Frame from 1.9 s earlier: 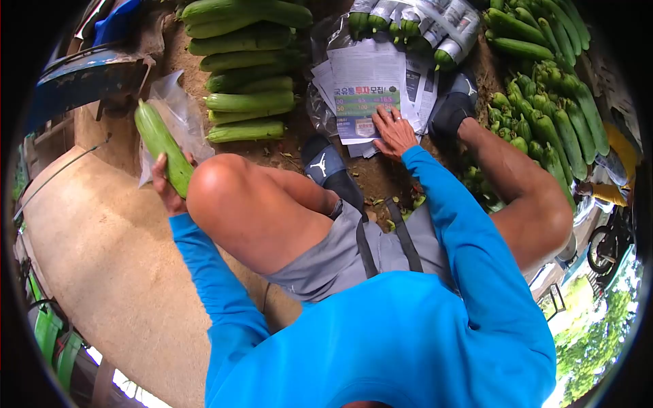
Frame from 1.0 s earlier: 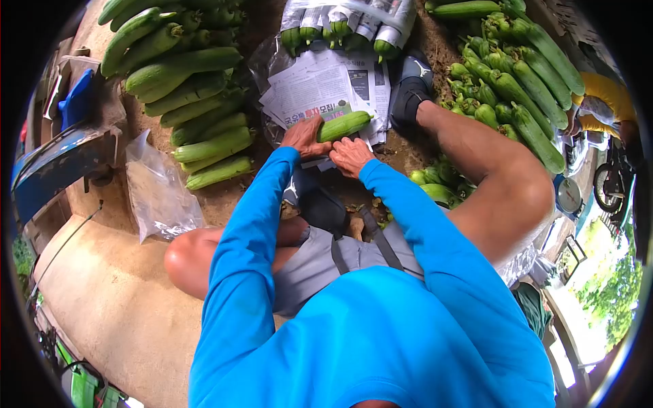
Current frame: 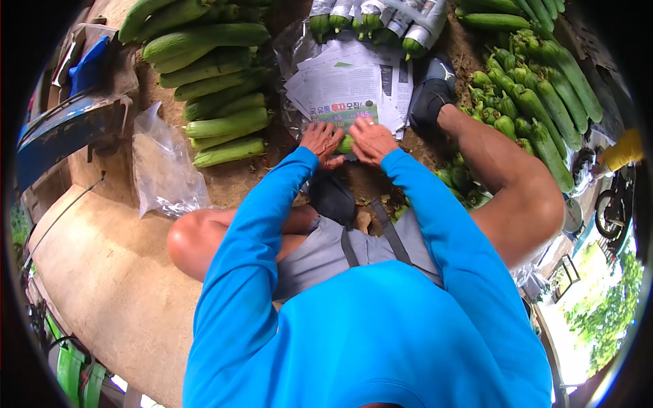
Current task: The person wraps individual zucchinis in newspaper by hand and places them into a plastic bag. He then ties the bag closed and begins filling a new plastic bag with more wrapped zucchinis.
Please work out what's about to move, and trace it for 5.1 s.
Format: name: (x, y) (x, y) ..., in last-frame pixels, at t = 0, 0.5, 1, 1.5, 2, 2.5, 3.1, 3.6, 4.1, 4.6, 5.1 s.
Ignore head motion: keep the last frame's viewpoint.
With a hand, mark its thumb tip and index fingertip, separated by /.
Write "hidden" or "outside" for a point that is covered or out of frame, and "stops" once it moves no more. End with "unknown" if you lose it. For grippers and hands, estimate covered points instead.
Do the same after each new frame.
green zucchini: (345, 144) (340, 108) (340, 104) (340, 100) (337, 95) (340, 91) (348, 105) (335, 98) (342, 91) (328, 76) (339, 73)
newspaper sheet with colorful advert: (342, 102) (334, 81) (334, 81) (334, 81) (331, 72) (329, 67) (323, 70) (303, 66) (314, 63) (310, 54) (319, 21)
left hand: (340, 153)/(338, 128) (340, 113)/(327, 107) (336, 102)/(322, 101) (333, 109)/(322, 99) (326, 149)/(326, 136) (332, 102)/(325, 83) (340, 114)/(334, 96) (339, 112)/(333, 91) (339, 96)/(327, 78) (332, 93)/(336, 98) (323, 72)/(343, 71)
right hand: (353, 147)/(355, 134) (342, 157)/(340, 138) (346, 149)/(340, 126) (368, 140)/(347, 117) (362, 137)/(353, 117) (363, 132)/(357, 120) (357, 119)/(353, 111) (336, 85)/(340, 79) (356, 104)/(340, 78) (342, 84)/(337, 56) (337, 68)/(339, 85)

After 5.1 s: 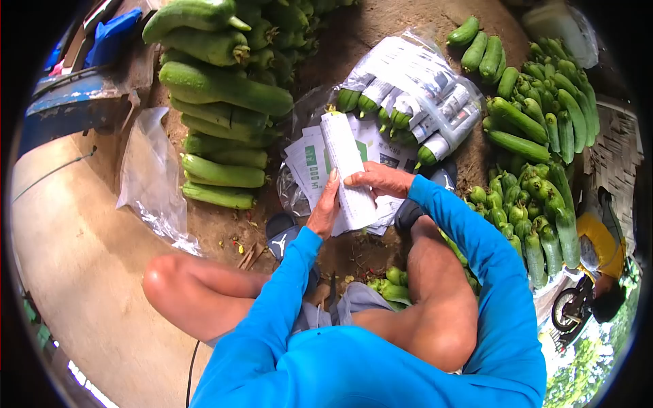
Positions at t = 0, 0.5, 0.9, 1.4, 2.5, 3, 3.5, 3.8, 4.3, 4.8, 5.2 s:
green zucchini: (347, 168) (327, 152) (318, 131) (356, 110) (368, 79) hidden hidden hidden hidden hidden hidden
green zucchini: (223, 173) (223, 173) (223, 173) (223, 173) (223, 173) (223, 173) (224, 174) (258, 191) (349, 192) (348, 199) (342, 206)
newspaper sheet with colorful advert: (348, 171) (335, 153) (323, 133) (362, 111) (369, 74) hidden hidden hidden hidden hidden hidden
newspaper sheet with green hexagon: (316, 168) (316, 168) (316, 168) (316, 168) (316, 168) (316, 168) (316, 168) (316, 168) (316, 168) (316, 168) (332, 212)
left hand: (332, 171)/(351, 167) (313, 158)/(334, 147) (310, 132)/(322, 128) (365, 112)/(352, 106) (393, 91)/(379, 70) (227, 195)/(230, 167) (220, 184)/(226, 154) (272, 211)/(261, 182) (346, 207)/(343, 182) (339, 210)/(346, 188) (333, 214)/(343, 193)
right hand: (347, 177)/(343, 185) (340, 178)/(345, 160) (377, 94)/(397, 86) (403, 71)/(408, 75) (391, 73)/(402, 64) (345, 170)/(339, 144) (350, 224)/(343, 191) (349, 229)/(342, 196) (356, 231)/(352, 209) (362, 234)/(357, 221) (350, 225)/(353, 220)

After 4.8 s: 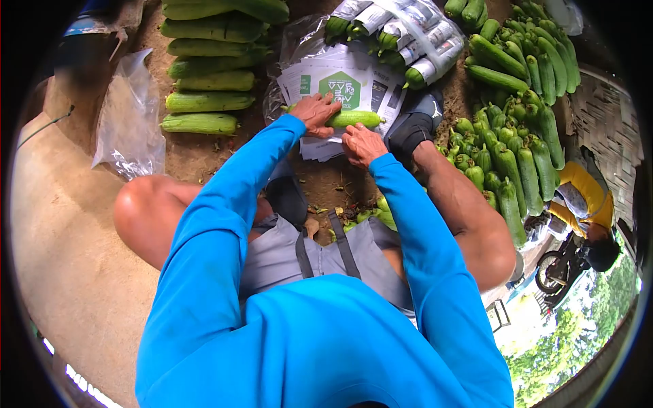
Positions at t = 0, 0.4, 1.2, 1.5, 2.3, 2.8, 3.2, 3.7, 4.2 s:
green zucchini: (337, 117) (331, 125) (337, 102) (339, 95) (346, 67) (374, 85) (348, 30) (336, 16) outside
newspaper sheet with green hexagon: (337, 100) (335, 101) (338, 94) (343, 93) (348, 68) (373, 86) (347, 34) (336, 17) (359, 1)
left hand: (329, 128)/(335, 106) (322, 132)/(332, 111) (336, 120)/(336, 91) (343, 108)/(342, 80) (338, 92)/(353, 63) (339, 93)/(363, 48) (340, 59)/(332, 15) (332, 30)/(324, 6) (348, 20)/outside
right hand: (352, 154)/(348, 139) (340, 143)/(343, 137) (351, 101)/(357, 92) (344, 112)/(353, 84) (350, 86)/(367, 67) (368, 60)/(349, 95) (382, 15)/(372, 29) outside outside

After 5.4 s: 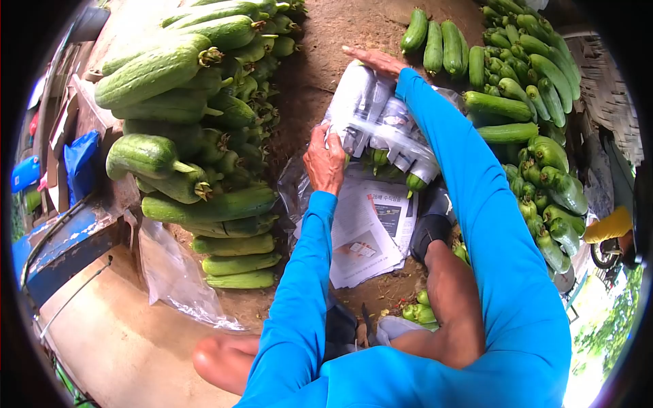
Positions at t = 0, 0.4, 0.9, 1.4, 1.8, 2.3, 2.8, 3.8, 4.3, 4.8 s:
green zucchini: (240, 279) (240, 279) (240, 279) (240, 279) (240, 279) (252, 282) (253, 302) (364, 270) (368, 264) (365, 246)
newspaper sheet with beige photo: (357, 240) (357, 240) (357, 240) (357, 240) (352, 233) (353, 223) (352, 221) (372, 230) stops
left hand: (333, 129)/(327, 121) (335, 123)/(326, 120) (342, 192)/(321, 169) (198, 283)/(191, 279) (232, 287)/(211, 271) (243, 299)/(225, 282) (238, 319)/(225, 295) (362, 262)/(343, 256) (357, 271)/(360, 265) (364, 267)/(378, 245)
right hand: (345, 49)/(353, 57) (350, 52)/(367, 60) (336, 98)/(341, 66) (342, 259)/(335, 241) (345, 278)/(354, 249) (356, 277)/(357, 249) (362, 270)/(361, 253) (379, 288)/(381, 282) (381, 268)/(386, 262) (395, 246)/(402, 237)

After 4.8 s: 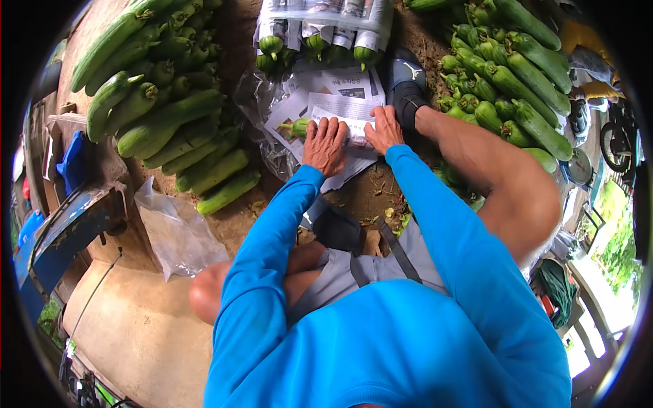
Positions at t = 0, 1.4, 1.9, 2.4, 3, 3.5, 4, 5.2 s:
green zucchini: (335, 131) (343, 111) (308, 94) (333, 53) (351, 13) (362, 9) (360, 18) (362, 14)
newspaper sheet with beige photo: (342, 120) (341, 111) (306, 93) (334, 48) (352, 7) (363, 4) (358, 11) (362, 9)
clear plastic bag of wrapped zucchinis: (321, 22) (321, 22) (321, 22) (324, 16) (334, 11) (334, 16) (327, 17) (331, 33)
left hand: (341, 153)/(344, 120) (321, 132)/(313, 83) (316, 124)/(287, 97) (339, 67)/(318, 52) (361, 33)/(351, 25) (376, 29)/(354, 14) (370, 38)/(344, 32) (208, 185)/(230, 181)
right hand: (366, 121)/(371, 112) (321, 101)/(334, 127) (342, 23)/(345, 8) (339, 6)/(351, 13) (347, 11)/(357, 14) outside (391, 3)/(395, 5) (337, 164)/(319, 131)

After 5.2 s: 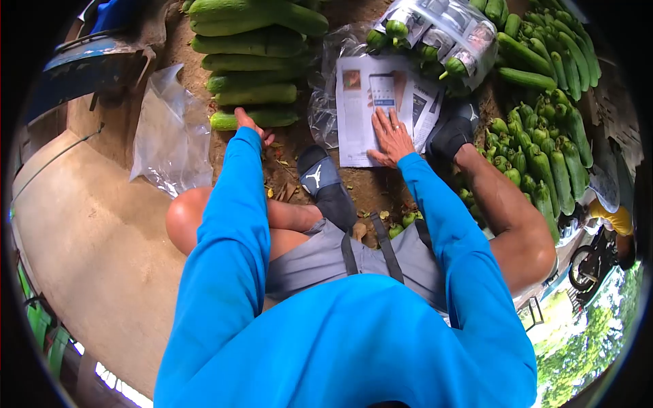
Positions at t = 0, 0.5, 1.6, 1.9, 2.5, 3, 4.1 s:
green zucchini: (253, 119) (236, 117) (351, 118) (365, 114) (379, 142) (368, 139) (370, 118)
left hand: (240, 101)/(259, 109) (218, 107)/(233, 105) (369, 121)/(352, 108) (377, 120)/(362, 101) (374, 147)/(377, 128) (367, 137)/(369, 122) (372, 132)/(373, 105)
right hand: (371, 149)/(374, 113) (370, 154)/(375, 116) (378, 157)/(383, 142) (380, 157)/(376, 148) (376, 174)/(378, 161) (381, 147)/(385, 142) (380, 133)/(391, 106)

